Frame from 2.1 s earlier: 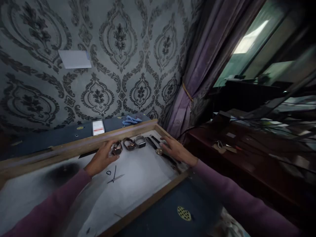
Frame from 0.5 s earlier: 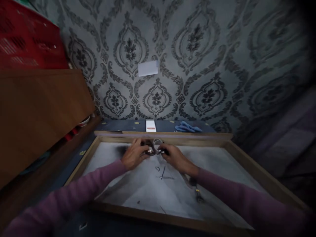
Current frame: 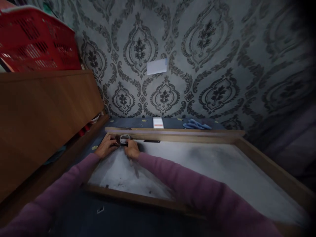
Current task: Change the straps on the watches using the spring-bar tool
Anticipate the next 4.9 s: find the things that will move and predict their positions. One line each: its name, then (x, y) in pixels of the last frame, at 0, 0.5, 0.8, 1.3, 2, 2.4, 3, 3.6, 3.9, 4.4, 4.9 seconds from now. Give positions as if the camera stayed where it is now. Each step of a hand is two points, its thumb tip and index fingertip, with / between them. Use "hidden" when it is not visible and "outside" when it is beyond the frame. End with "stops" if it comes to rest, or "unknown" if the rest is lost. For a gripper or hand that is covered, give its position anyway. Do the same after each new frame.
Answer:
small round silver watch: hidden (134, 155) (115, 165) stops
narrow dark strap with buckle: hidden (138, 148) (126, 158) stops
rose-gold bracelet watch: hidden (118, 142) (111, 143) stops
slim gold watch with thin strap: (195, 182) (183, 180) (181, 177) (176, 177) (112, 172) stops
metal spring-bar tool: (177, 172) (177, 172) (177, 172) (177, 172) (177, 172) (177, 172) (177, 172) (181, 191) (185, 192) (178, 192) (174, 185)
left hand: (118, 147)/(119, 146) (121, 152)/(123, 150) (131, 163)/(132, 155) (126, 167)/(133, 165) (101, 161)/(107, 160) (131, 167)/(133, 157) (139, 168)/(141, 168) (150, 180)/(150, 183) (171, 194)/(174, 201) (166, 199)/(165, 203) (120, 140)/(123, 141)
right hand: (122, 145)/(124, 142) (146, 150)/(141, 144) (187, 180)/(184, 172) (183, 180)/(177, 181) (115, 176)/(111, 172) (160, 161)/(154, 160) (177, 166)/(176, 168) (181, 190)/(182, 191) (179, 189)/(181, 190) (187, 192)/(185, 195) (183, 187)/(184, 191)

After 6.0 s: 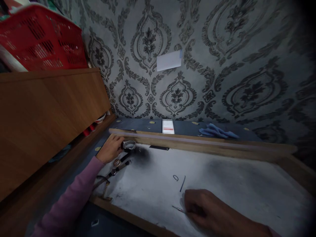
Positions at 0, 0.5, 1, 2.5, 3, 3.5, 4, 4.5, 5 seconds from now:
smartwatch with grey band: (129, 145) (129, 145) hidden (174, 170) (176, 174) (174, 178) (173, 176) (155, 164) (139, 163)
right hand: (193, 212)/(194, 218) (192, 210)/(193, 216) (193, 211)/(194, 216) (184, 165)/(179, 160) (174, 176)/(173, 171) (177, 175)/(180, 178) (179, 168)/(175, 168) (178, 168)/(174, 167) (177, 170)/(175, 173)

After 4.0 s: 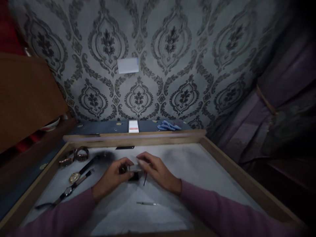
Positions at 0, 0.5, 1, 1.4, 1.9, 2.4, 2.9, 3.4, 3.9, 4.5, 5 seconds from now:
smartwatch with grey band: (135, 172) (117, 164) (100, 168) (100, 168) (86, 170) stops
left hand: (135, 173)/(132, 170) (119, 161)/(119, 160) (97, 162)/(100, 164) (93, 156)/(97, 157) (120, 169)/(123, 174) (133, 185)/(134, 185) (134, 185)/(134, 187) (128, 176)/(130, 178) (80, 134)/(85, 135) (74, 171)/(78, 167) (72, 179)/(70, 175)
right hand: (139, 161)/(136, 162) (139, 162)/(137, 162) (139, 165)/(137, 168) (140, 165)/(137, 168) (136, 158)/(132, 157) (130, 154)/(127, 151) (125, 155)/(121, 151) (127, 155)/(122, 151) (126, 156)/(122, 154) stops

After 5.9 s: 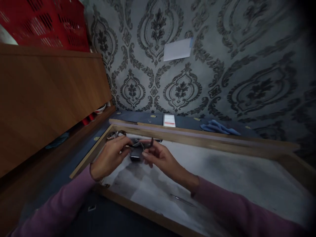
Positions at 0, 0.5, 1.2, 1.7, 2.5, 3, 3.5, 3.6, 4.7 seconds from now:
round gold watch: (128, 146) (130, 148) (130, 150) (142, 159) (143, 158) (140, 160) (142, 160) (143, 160) (132, 158)
wide black leather strap: (146, 146) (142, 157) (151, 157) (158, 148) (159, 148) (158, 149) (159, 150) (161, 149) (149, 160)
left hand: (130, 148)/(131, 149) (133, 149)/(135, 149) (134, 151)/(135, 152) (145, 168)/(145, 153) (143, 167)/(146, 150) (146, 164)/(143, 155) (148, 166)/(147, 157) (149, 164)/(146, 158) (138, 159)/(133, 159)
right hand: (143, 154)/(140, 145) (144, 170)/(135, 169) (146, 162)/(139, 160) (156, 139)/(152, 146) (157, 138)/(153, 145) (148, 153)/(148, 151) (152, 149)/(152, 157) (153, 147)/(152, 156) (145, 159)/(142, 163)

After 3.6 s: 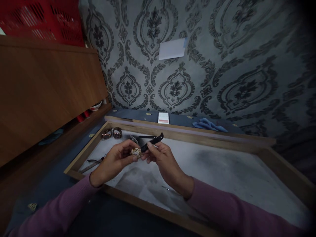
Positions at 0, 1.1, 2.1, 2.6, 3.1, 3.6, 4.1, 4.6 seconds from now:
round gold watch: (136, 153) (126, 152) (100, 150) (100, 152) (101, 153) stops
wide black leather strap: (153, 142) (142, 152) (107, 146) stops
small round silver watch: hidden hidden (106, 157) (107, 155) (106, 154) (101, 139) (98, 128) (102, 139)
narrow dark strap with buckle: hidden hidden (116, 150) (116, 149) (115, 149) (106, 134) (103, 120) (115, 125)
left hand: (142, 157)/(140, 152) (131, 153)/(127, 153) (103, 152)/(101, 151) (104, 158)/(106, 157) (105, 157)/(106, 154) (104, 141)/(101, 138) (104, 132)/(101, 130) (106, 144)/(106, 142)
right hand: (146, 141)/(145, 149) (138, 152)/(135, 157) (137, 155)/(134, 160) (138, 155)/(134, 159) (138, 155)/(135, 160) (137, 155)/(136, 162) (136, 159)/(137, 166) (135, 162)/(136, 168)

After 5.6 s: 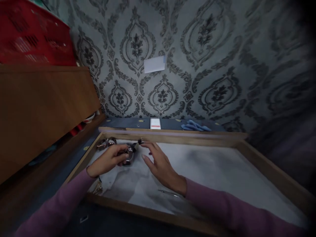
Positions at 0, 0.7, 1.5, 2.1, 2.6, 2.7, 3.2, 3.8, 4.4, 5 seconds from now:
small round silver watch: (130, 150) (159, 156) (160, 157) (156, 162) (153, 171) (153, 173) (153, 164) (154, 154) (155, 159) (157, 156)
narrow dark strap with buckle: (137, 144) (165, 154) (165, 157) (166, 163) (166, 172) (167, 174) (164, 173) hidden hidden hidden
left hand: (131, 155)/(127, 158) (159, 160)/(155, 166) (159, 161)/(157, 165) (162, 164)/(159, 172) (162, 176)/(153, 181) (162, 178)/(153, 182) (158, 160)/(155, 170) (153, 154)/(156, 151) (154, 161)/(156, 154) (155, 156)/(155, 161)
right hand: (143, 155)/(139, 149) (162, 155)/(158, 162) (163, 158)/(163, 160) (161, 165)/(164, 167) (161, 176)/(163, 177) (162, 178)/(163, 180) (159, 173)/(159, 176) (157, 158)/(155, 159) (155, 158)/(155, 160) (156, 156)/(160, 155)

